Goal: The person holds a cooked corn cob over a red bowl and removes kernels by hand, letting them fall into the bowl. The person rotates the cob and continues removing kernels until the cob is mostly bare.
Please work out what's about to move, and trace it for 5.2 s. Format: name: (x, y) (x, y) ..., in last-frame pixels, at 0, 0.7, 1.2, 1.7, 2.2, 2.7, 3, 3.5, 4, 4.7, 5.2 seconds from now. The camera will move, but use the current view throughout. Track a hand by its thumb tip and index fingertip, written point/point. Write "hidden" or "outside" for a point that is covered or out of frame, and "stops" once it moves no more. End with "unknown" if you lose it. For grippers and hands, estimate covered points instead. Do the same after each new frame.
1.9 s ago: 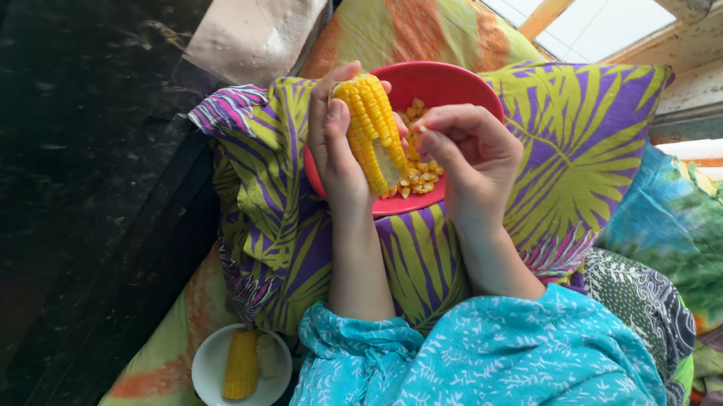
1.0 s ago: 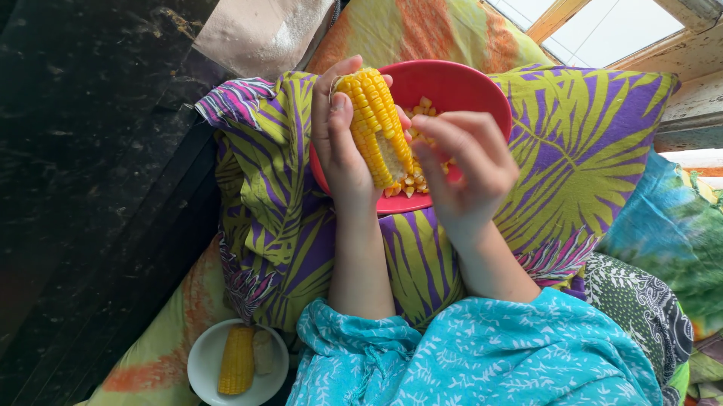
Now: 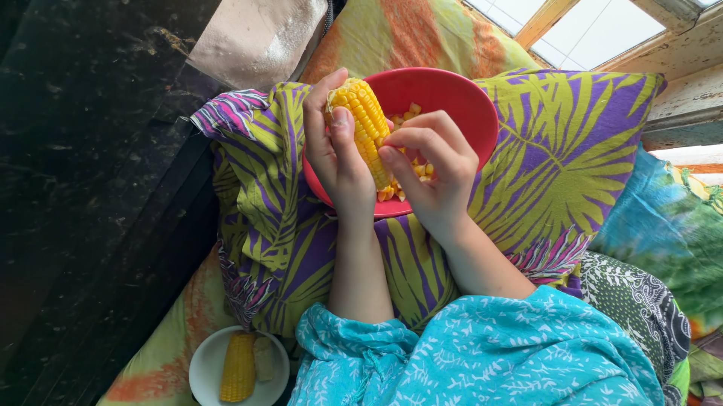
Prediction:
partly shelled yellow corn cob: (363, 132) (382, 135) (399, 132) (372, 141) (387, 142) (391, 140) (389, 144) (376, 140) (416, 114) (412, 118) (409, 121)
left hand: (337, 112)/(341, 77) (373, 109)/(380, 85) (404, 116)/(406, 90) (351, 113)/(365, 90) (371, 113)/(388, 98) (384, 111)/(395, 91) (377, 115)/(391, 92) (348, 108)/(369, 86) (372, 128)/(375, 87) (384, 114)/(400, 88) (383, 111)/(403, 92)
right hand: (386, 150)/(394, 144) (393, 157)/(393, 122) (401, 146)/(402, 134) (395, 164)/(385, 131) (395, 156)/(396, 124) (400, 151)/(403, 114) (396, 161)/(403, 115) (390, 164)/(394, 106) (453, 116)/(454, 79) (421, 141)/(441, 70) (419, 139)/(436, 76)

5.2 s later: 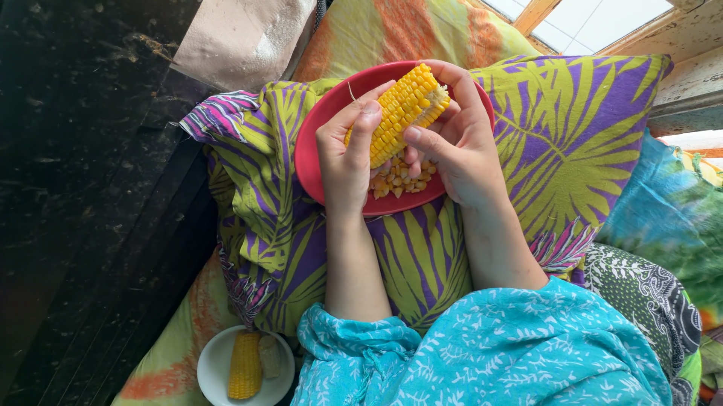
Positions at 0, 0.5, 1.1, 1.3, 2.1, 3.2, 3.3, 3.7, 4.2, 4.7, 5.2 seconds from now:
partly shelled yellow corn cob: (398, 114) (401, 122) (389, 115) (384, 112) (374, 106) (372, 101) (372, 101) (353, 98) (350, 93) stops
left hand: (371, 106)/(391, 85) (391, 114)/(396, 90) (360, 106)/(377, 89) (345, 101)/(369, 84) (352, 103)/(355, 80) (323, 111)/(362, 74) (327, 114)/(356, 69) (348, 120)/(347, 79) (353, 112)/(328, 67) (341, 110)/(324, 55) (345, 107)/(312, 63)
right hand: (408, 133)/(425, 67) (408, 143)/(418, 78) (411, 139)/(422, 63) (399, 129)/(434, 68) (391, 133)/(397, 123) (668, 404)/(654, 400) unknown

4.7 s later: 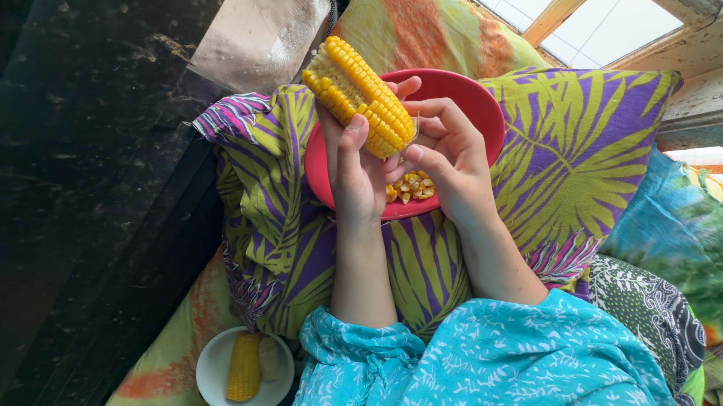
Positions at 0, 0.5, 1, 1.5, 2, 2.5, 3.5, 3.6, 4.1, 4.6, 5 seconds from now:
partly shelled yellow corn cob: (359, 97) (363, 99) (375, 96) (361, 96) (359, 95) (368, 105) (338, 110) stops
left hand: (356, 116)/(340, 61) (359, 113)/(326, 68) (388, 118)/(322, 61) (377, 120)/(310, 64) (370, 118)/(310, 60) (376, 115)/(324, 73) (303, 114)/(360, 93) (301, 114)/(359, 93) (302, 121)/(342, 97) (310, 129)/(315, 88) (315, 126)/(297, 84)
right hand: (409, 147)/(403, 109) (407, 145)/(406, 114) (414, 147)/(405, 112) (414, 150)/(398, 112) (404, 146)/(396, 112) (399, 159)/(393, 125) (388, 156)/(389, 118) (387, 155)/(391, 118) (380, 158)/(381, 130) (393, 154)/(389, 132) (382, 167)/(387, 125)

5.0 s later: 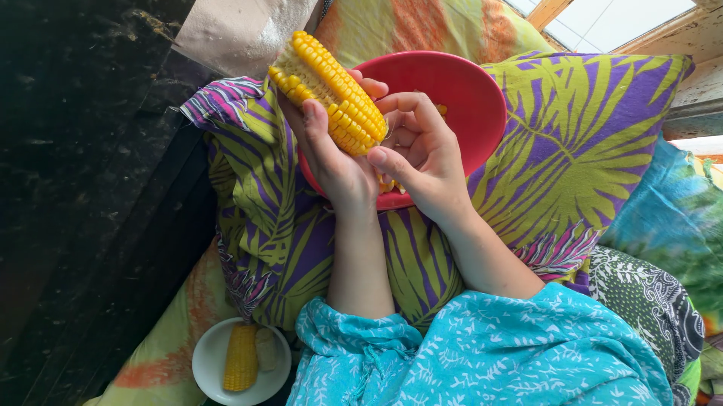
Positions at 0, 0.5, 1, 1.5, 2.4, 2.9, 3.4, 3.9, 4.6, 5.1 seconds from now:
partly shelled yellow corn cob: (330, 94) (332, 97) (349, 107) (318, 99) (318, 106) (339, 114) (335, 114) (347, 114) (321, 116) (325, 115)
left hand: (307, 107)/(289, 63) (330, 114)/(284, 63) (347, 125)/(294, 78) (285, 115)/(319, 80) (286, 116)/(341, 74) (340, 106)/(281, 75) (337, 102)/(284, 83) (371, 105)/(294, 84) (324, 108)/(268, 92) (328, 104)/(274, 88)
right hand: (376, 152)/(382, 108) (377, 150)/(372, 112) (382, 152)/(374, 116) (381, 146)/(379, 114) (366, 151)/(363, 110) (381, 144)/(390, 93) (398, 140)/(387, 93) (402, 137)/(390, 95) (402, 146)/(390, 109) (407, 125)/(388, 98)

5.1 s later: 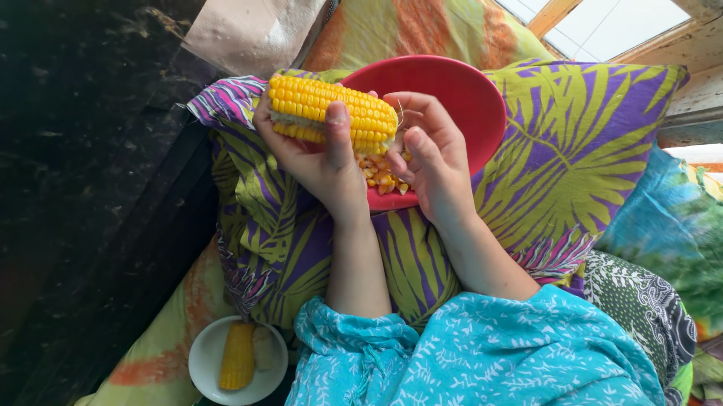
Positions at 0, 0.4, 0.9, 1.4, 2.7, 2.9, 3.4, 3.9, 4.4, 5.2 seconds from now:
partly shelled yellow corn cob: (332, 115) (336, 113) (338, 113) (371, 115) (342, 112) (345, 116) (350, 119) (362, 121) (379, 119) (331, 120)
left hand: (336, 104)/(282, 89) (348, 108)/(284, 86) (352, 112)/(288, 89) (414, 122)/(332, 77) (342, 106)/(294, 88) (346, 108)/(294, 90) (364, 120)/(290, 91) (393, 129)/(312, 89) (414, 125)/(336, 81) (326, 111)/(279, 91)
right hand: (412, 126)/(393, 100) (394, 137)/(384, 102) (395, 138)/(387, 97) (410, 143)/(406, 111) (387, 149)/(391, 99) (391, 148)/(391, 100) (406, 138)/(397, 98) (408, 143)/(405, 100) (411, 132)/(411, 106) (416, 127)/(404, 136)

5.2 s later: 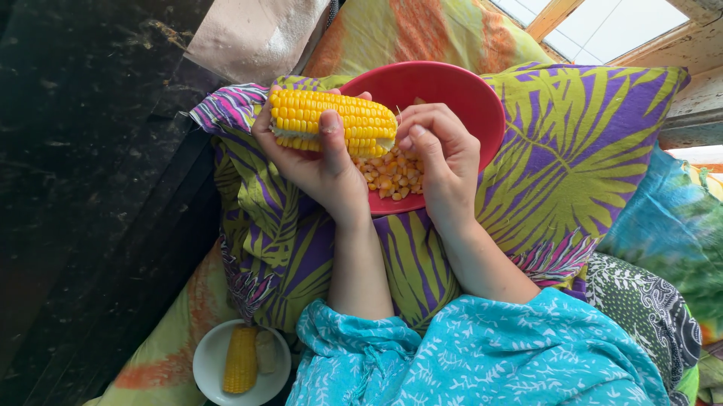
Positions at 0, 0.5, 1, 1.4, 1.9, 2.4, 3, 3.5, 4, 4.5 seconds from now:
partly shelled yellow corn cob: (332, 124) (353, 119) (363, 124) (376, 124) (366, 126) (376, 133) (347, 121) (354, 119) stops
left hand: (328, 115)/(280, 95) (360, 109)/(303, 94) (364, 110)/(319, 92) (393, 119)/(344, 96) (370, 115)/(330, 85) (389, 127)/(350, 96) (335, 101)/(304, 91) (334, 106)/(308, 79) (343, 104)/(319, 77) (354, 100)/(323, 82)
right hand: (417, 130)/(404, 140) (394, 139)/(389, 93) (404, 139)/(400, 94) (407, 150)/(413, 102) (399, 147)/(407, 107) (408, 140)/(414, 110) (420, 126)/(414, 121) (411, 128)/(399, 81) (398, 129)/(389, 86) (394, 138)/(388, 93)

